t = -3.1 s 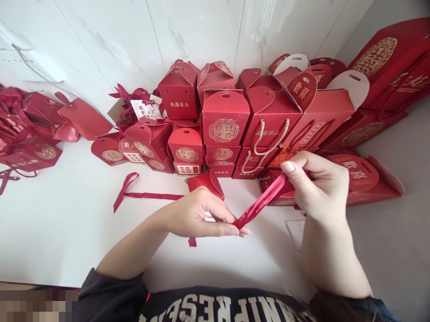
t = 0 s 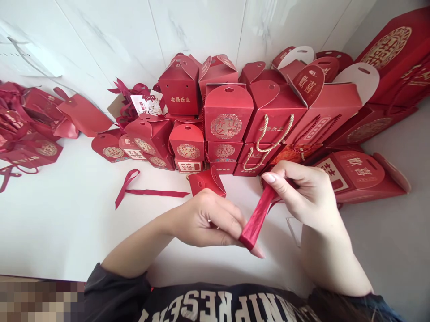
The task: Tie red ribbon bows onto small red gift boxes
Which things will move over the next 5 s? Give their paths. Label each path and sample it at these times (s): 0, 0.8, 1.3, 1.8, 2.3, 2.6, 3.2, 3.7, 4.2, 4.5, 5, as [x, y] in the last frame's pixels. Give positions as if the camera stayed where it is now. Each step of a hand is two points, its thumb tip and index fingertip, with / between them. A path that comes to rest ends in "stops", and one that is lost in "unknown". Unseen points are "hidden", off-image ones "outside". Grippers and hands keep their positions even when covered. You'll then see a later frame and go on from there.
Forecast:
red satin ribbon: [254, 225] [230, 194] [222, 173] [215, 168] [220, 172] [239, 190] [227, 192] [252, 191] [227, 194] [238, 197] [223, 174]
left hand: [242, 246]/[267, 262] [234, 208]/[251, 195] [222, 189]/[238, 164] [213, 177]/[229, 153] [218, 172]/[227, 154] [232, 202]/[239, 206] [224, 205]/[247, 198] [228, 195]/[241, 182] [208, 167]/[209, 173] [232, 222]/[241, 226] [220, 173]/[217, 195]
right hand: [265, 181]/[279, 196] [236, 210]/[222, 192] [233, 195]/[233, 200] [229, 193]/[227, 196] [227, 205]/[227, 208] [264, 181]/[250, 180] [236, 193]/[233, 196] [258, 213]/[237, 211] [237, 230]/[220, 229] [262, 175]/[240, 179] [224, 200]/[222, 211]

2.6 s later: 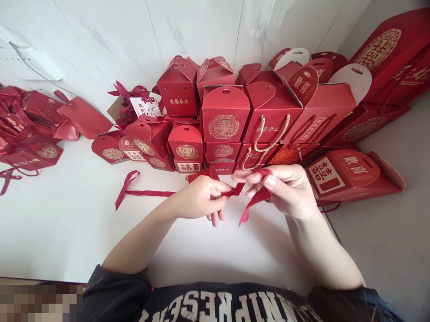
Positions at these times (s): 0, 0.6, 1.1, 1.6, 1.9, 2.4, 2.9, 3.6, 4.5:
red satin ribbon: [236, 190] [225, 191] [249, 190] [225, 193] [236, 196] [221, 174] [237, 192] [252, 185] [247, 223]
left hand: [231, 201]/[237, 206] [222, 203]/[245, 197] [226, 194]/[239, 181] [206, 167]/[208, 173] [230, 221]/[239, 225] [217, 172]/[215, 194] [230, 214]/[227, 229] [215, 189]/[227, 191] [202, 231]/[223, 237]
right hand: [260, 180]/[247, 179] [234, 193]/[232, 195] [254, 211]/[234, 209] [235, 229]/[218, 228] [259, 174]/[237, 178] [222, 200]/[221, 210] [249, 156]/[236, 166] [290, 230]/[284, 238] [332, 248]/[344, 247]

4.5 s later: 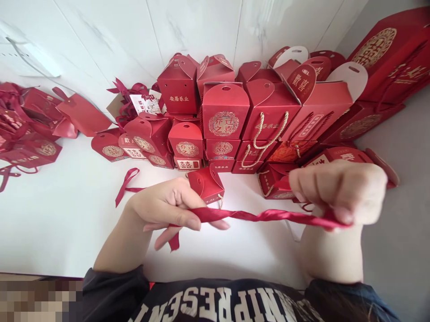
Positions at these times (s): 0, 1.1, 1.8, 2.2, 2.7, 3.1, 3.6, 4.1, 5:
red satin ribbon: [245, 216] [219, 211] [226, 213] [206, 191] [230, 207] [214, 178] [191, 172] [224, 199] [239, 203]
left hand: [202, 223]/[222, 230] [211, 208]/[203, 223] [183, 195]/[182, 210] [198, 185]/[189, 209] [231, 207]/[243, 183] [206, 161]/[213, 165] [154, 129]/[165, 140] [201, 163]/[201, 178] [208, 196]/[219, 166]
right hand: [326, 237]/[338, 236] [231, 223]/[229, 226] [263, 233]/[244, 211] [232, 185]/[220, 193] [228, 194]/[240, 218] [225, 200]/[216, 212] [245, 230]/[243, 238] [247, 194]/[237, 183] [233, 180]/[247, 190]

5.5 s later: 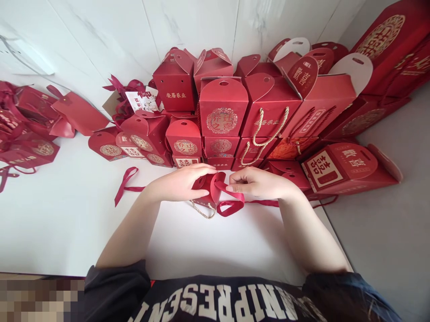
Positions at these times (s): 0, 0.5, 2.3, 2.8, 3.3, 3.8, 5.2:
red satin ribbon: [234, 204] [231, 204] [226, 189] [226, 190] [223, 198] [223, 201] [221, 194]
left hand: [208, 191]/[220, 172] [212, 178]/[211, 185] [210, 197]/[213, 204] [208, 199]/[212, 194] [200, 171]/[203, 162] [197, 176]/[203, 164] [174, 155]/[171, 162]
right hand: [227, 187]/[242, 194] [223, 183]/[232, 191] [228, 185]/[229, 187] [228, 186]/[227, 189] [217, 178]/[216, 178] [212, 179]/[213, 180] [229, 173]/[232, 181]

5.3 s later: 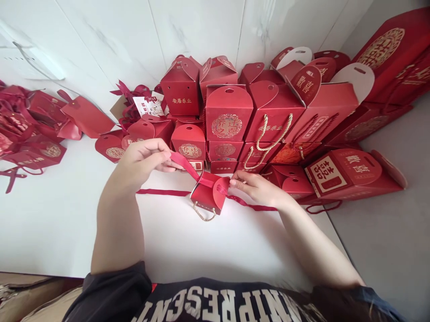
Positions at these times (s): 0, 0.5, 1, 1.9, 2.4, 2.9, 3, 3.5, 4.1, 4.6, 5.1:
red satin ribbon: [224, 191] [176, 175] [170, 181] [245, 170] [243, 184] [232, 197] [232, 194] [230, 194] [248, 174] [244, 181] [240, 174]
small red gift box with gold cord: [210, 193] [207, 194] [209, 195] [242, 195] [244, 198] [242, 188] stops
left hand: [173, 154]/[170, 161] [80, 144]/[87, 150] outside/[32, 174] [265, 153]/[244, 143] [264, 159]/[247, 141] [241, 143]/[239, 150] [241, 144]/[241, 149] [244, 151]/[239, 162] [257, 174]/[247, 189] [258, 178]/[259, 187] [251, 166]/[238, 184]
right hand: [232, 181]/[235, 188] [237, 182]/[236, 185] [263, 157]/[266, 153] [256, 157]/[253, 159] [255, 162]/[249, 169] [241, 212]/[235, 213] [239, 229]/[236, 231] [235, 244]/[233, 247] [261, 173]/[260, 170] [258, 170]/[264, 178] [247, 180]/[244, 168]

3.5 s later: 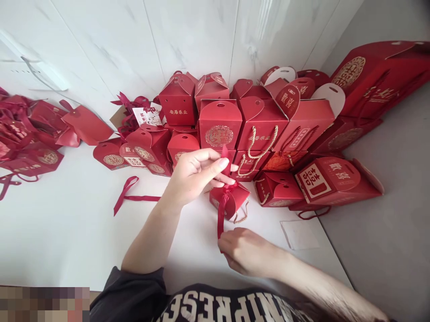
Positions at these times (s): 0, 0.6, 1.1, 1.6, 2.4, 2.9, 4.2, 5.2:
red satin ribbon: [223, 201] [237, 182] [233, 188] [229, 182] [243, 169] [246, 168] [233, 173] [223, 191]
small red gift box with gold cord: [230, 199] [230, 199] [230, 199] [230, 199] [229, 203] [229, 209] [219, 208] [223, 209]
left hand: [233, 161]/[229, 171] [244, 182]/[236, 196] [245, 186]/[246, 194] [238, 175]/[228, 191] [236, 209]/[236, 186] [231, 208]/[235, 195] [216, 205]/[222, 202] [225, 203]/[221, 207]
right hand: [229, 251]/[227, 254] [248, 181]/[247, 178] [245, 178]/[251, 185] [236, 187]/[234, 176] [249, 153]/[247, 165] [256, 145]/[252, 155] [241, 163]/[238, 170] [227, 185]/[226, 190]

